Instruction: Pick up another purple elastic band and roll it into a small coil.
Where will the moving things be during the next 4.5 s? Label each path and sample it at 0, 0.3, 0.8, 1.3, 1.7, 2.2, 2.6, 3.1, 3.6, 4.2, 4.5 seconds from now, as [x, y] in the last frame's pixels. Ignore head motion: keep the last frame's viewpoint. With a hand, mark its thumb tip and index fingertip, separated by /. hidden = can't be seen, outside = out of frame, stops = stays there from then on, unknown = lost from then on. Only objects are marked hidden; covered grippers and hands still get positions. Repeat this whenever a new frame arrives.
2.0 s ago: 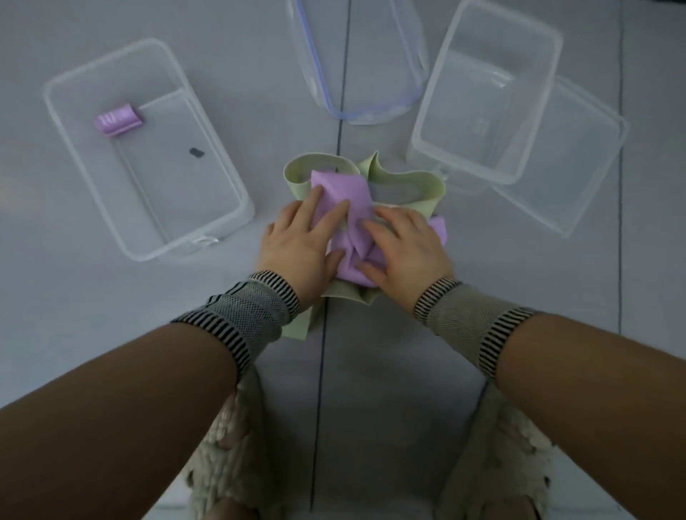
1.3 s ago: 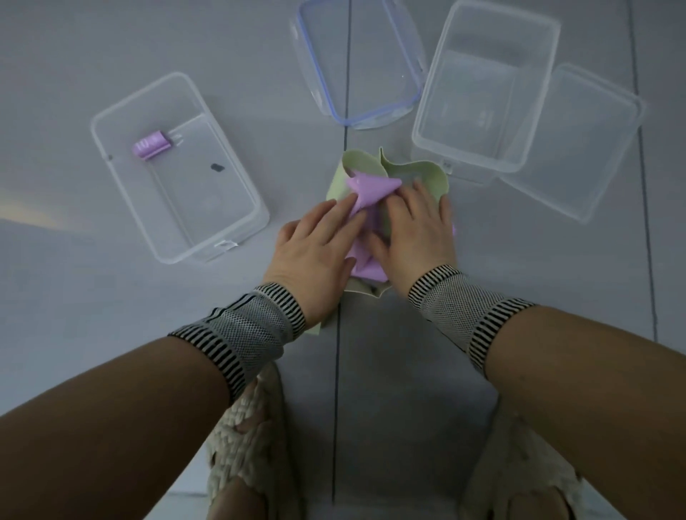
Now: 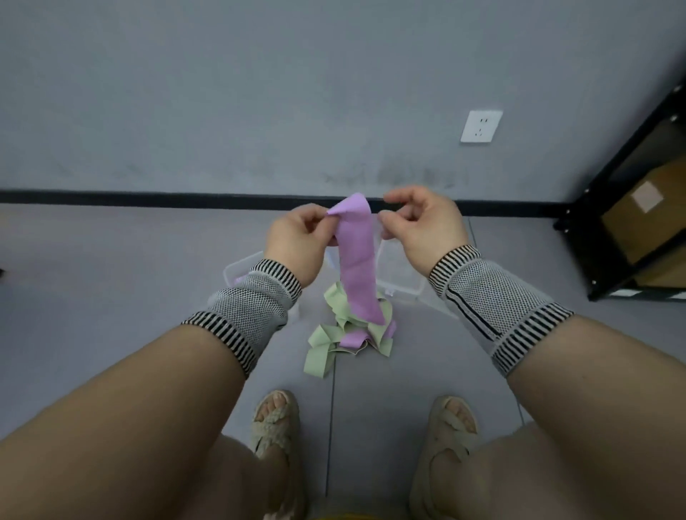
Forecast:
purple elastic band: [357, 252] [342, 253] [353, 276] [373, 267] [351, 260] [363, 263] [340, 248] [351, 249] [330, 256] [353, 264] [340, 258]
left hand: [332, 217]/[340, 225] [332, 229]/[340, 238] [329, 223]/[336, 231] [363, 258]/[352, 220] [337, 234]/[328, 206] [347, 242]/[351, 222] [326, 230]/[328, 222] [312, 227]/[309, 219] [318, 227]/[314, 214] [328, 227]/[330, 214] [337, 229]/[341, 218]
right hand: [379, 212]/[383, 200] [366, 232]/[369, 210] [352, 253]/[352, 249] [379, 233]/[383, 228] [366, 250]/[371, 234] [376, 233]/[380, 232] [339, 268]/[344, 252] [388, 227]/[389, 227] [384, 241]/[384, 233] [359, 246]/[360, 228] [361, 236]/[365, 215]

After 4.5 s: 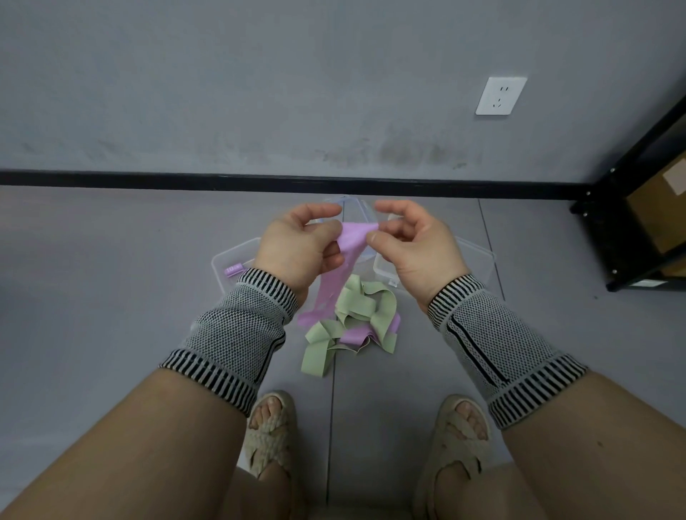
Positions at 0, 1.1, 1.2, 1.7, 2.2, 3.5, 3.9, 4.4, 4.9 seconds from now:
purple elastic band: [341, 261] [357, 272] [364, 276] [364, 273] [370, 259] [349, 268] [364, 269] [365, 250] [358, 294]
left hand: [337, 224]/[342, 211] [351, 229]/[361, 230] [353, 229]/[363, 231] [363, 240]/[374, 250] [364, 243]/[355, 261] [364, 240]/[359, 255] [356, 243]/[354, 259] [336, 233]/[334, 250] [359, 245]/[355, 256]
right hand: [368, 233]/[372, 207] [372, 233]/[370, 226] [373, 232]/[371, 226] [385, 225]/[386, 221] [408, 218]/[409, 214] [370, 237]/[353, 217] [372, 240]/[368, 247] [417, 226]/[407, 233] [357, 244]/[353, 254]

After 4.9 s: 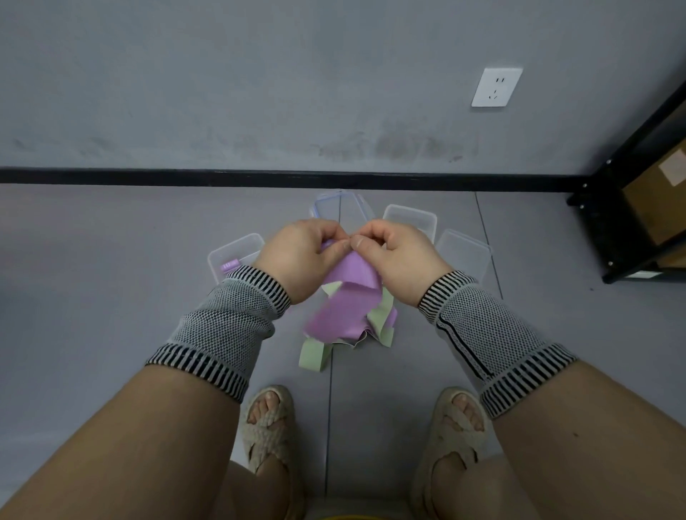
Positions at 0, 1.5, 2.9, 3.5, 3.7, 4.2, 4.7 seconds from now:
purple elastic band: [352, 287] [344, 266] [363, 273] [349, 286] [362, 280] [353, 277] [367, 272]
left hand: [352, 238]/[349, 250] [337, 225]/[342, 215] [357, 231]/[359, 239] [352, 225]/[354, 240] [356, 222]/[357, 234] [359, 227]/[359, 236] [361, 238]/[365, 232]
right hand: [350, 238]/[346, 248] [340, 256]/[359, 234] [370, 231]/[363, 226] [370, 230]/[357, 225] [369, 219]/[361, 220] [364, 232]/[366, 229] [366, 232]/[366, 226]

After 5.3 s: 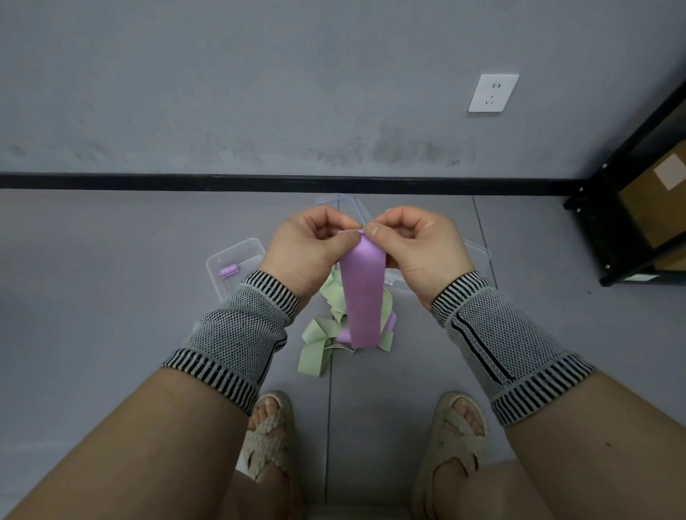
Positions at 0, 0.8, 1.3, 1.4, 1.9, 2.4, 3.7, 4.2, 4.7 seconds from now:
purple elastic band: [363, 283] [364, 275] [372, 275] [366, 277] [359, 301] [355, 284] [365, 273] [363, 271] [358, 262]
left hand: [358, 237]/[358, 233] [357, 234]/[359, 224] [362, 227]/[361, 221] [362, 223]/[360, 217] [337, 243]/[336, 234] [342, 250]/[340, 245] [349, 244]/[351, 237] [345, 242]/[347, 231] [346, 233]/[343, 230]
right hand: [366, 230]/[367, 230] [364, 234]/[371, 223] [376, 230]/[379, 225] [374, 228]/[377, 222] [357, 233]/[362, 236] [365, 246]/[369, 238] [380, 237]/[383, 229] [375, 236]/[377, 232] [372, 241]/[380, 230]

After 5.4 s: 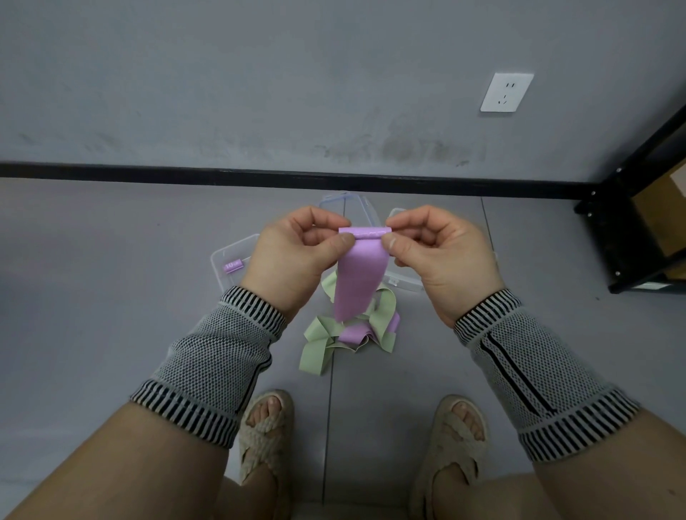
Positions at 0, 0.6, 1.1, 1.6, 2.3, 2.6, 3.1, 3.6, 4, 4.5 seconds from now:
purple elastic band: [360, 265] [344, 267] [349, 285] [346, 276] stops
left hand: [349, 238]/[348, 228] [345, 233]/[349, 227] [356, 256]/[346, 232] [355, 257]/[346, 238] [354, 260]/[347, 235] [351, 258]/[340, 238] [350, 251]/[345, 242] [355, 253]/[336, 245] [358, 253]/[344, 245] [357, 260]/[339, 250]
right hand: [382, 238]/[389, 223] [366, 268]/[372, 248] [355, 309]/[346, 253] [358, 301]/[358, 246] [353, 302]/[349, 240] [357, 307]/[353, 248] [357, 298]/[351, 233] [360, 299]/[353, 239] [360, 298]/[347, 241] [359, 295]/[356, 236]

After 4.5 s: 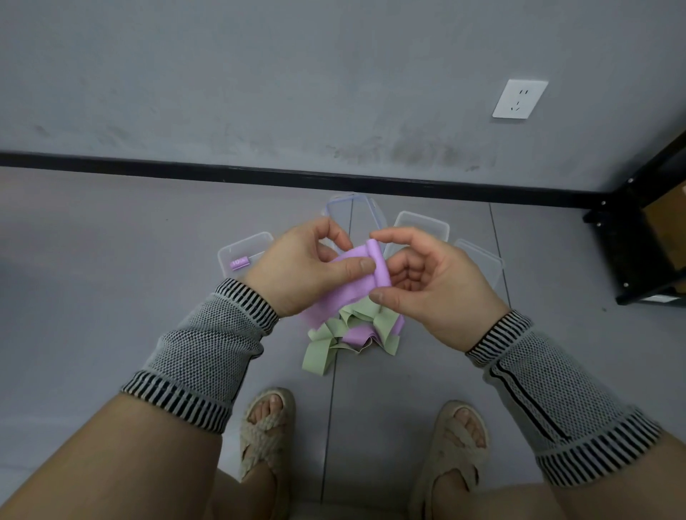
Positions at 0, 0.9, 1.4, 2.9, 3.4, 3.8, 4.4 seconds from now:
purple elastic band: [355, 279] [357, 262] [381, 269] [384, 262] [383, 266] [376, 256] [389, 263]
left hand: [369, 262]/[351, 251] [360, 238]/[365, 218] [367, 240]/[368, 233] [369, 246]/[371, 227] [366, 247]/[369, 231] [365, 242]/[367, 230] [363, 237]/[363, 231]
right hand: [369, 297]/[369, 238] [383, 262]/[392, 240] [392, 247]/[399, 226] [392, 244]/[397, 227] [397, 240]/[400, 227] [394, 243]/[405, 219] [393, 246]/[395, 252]

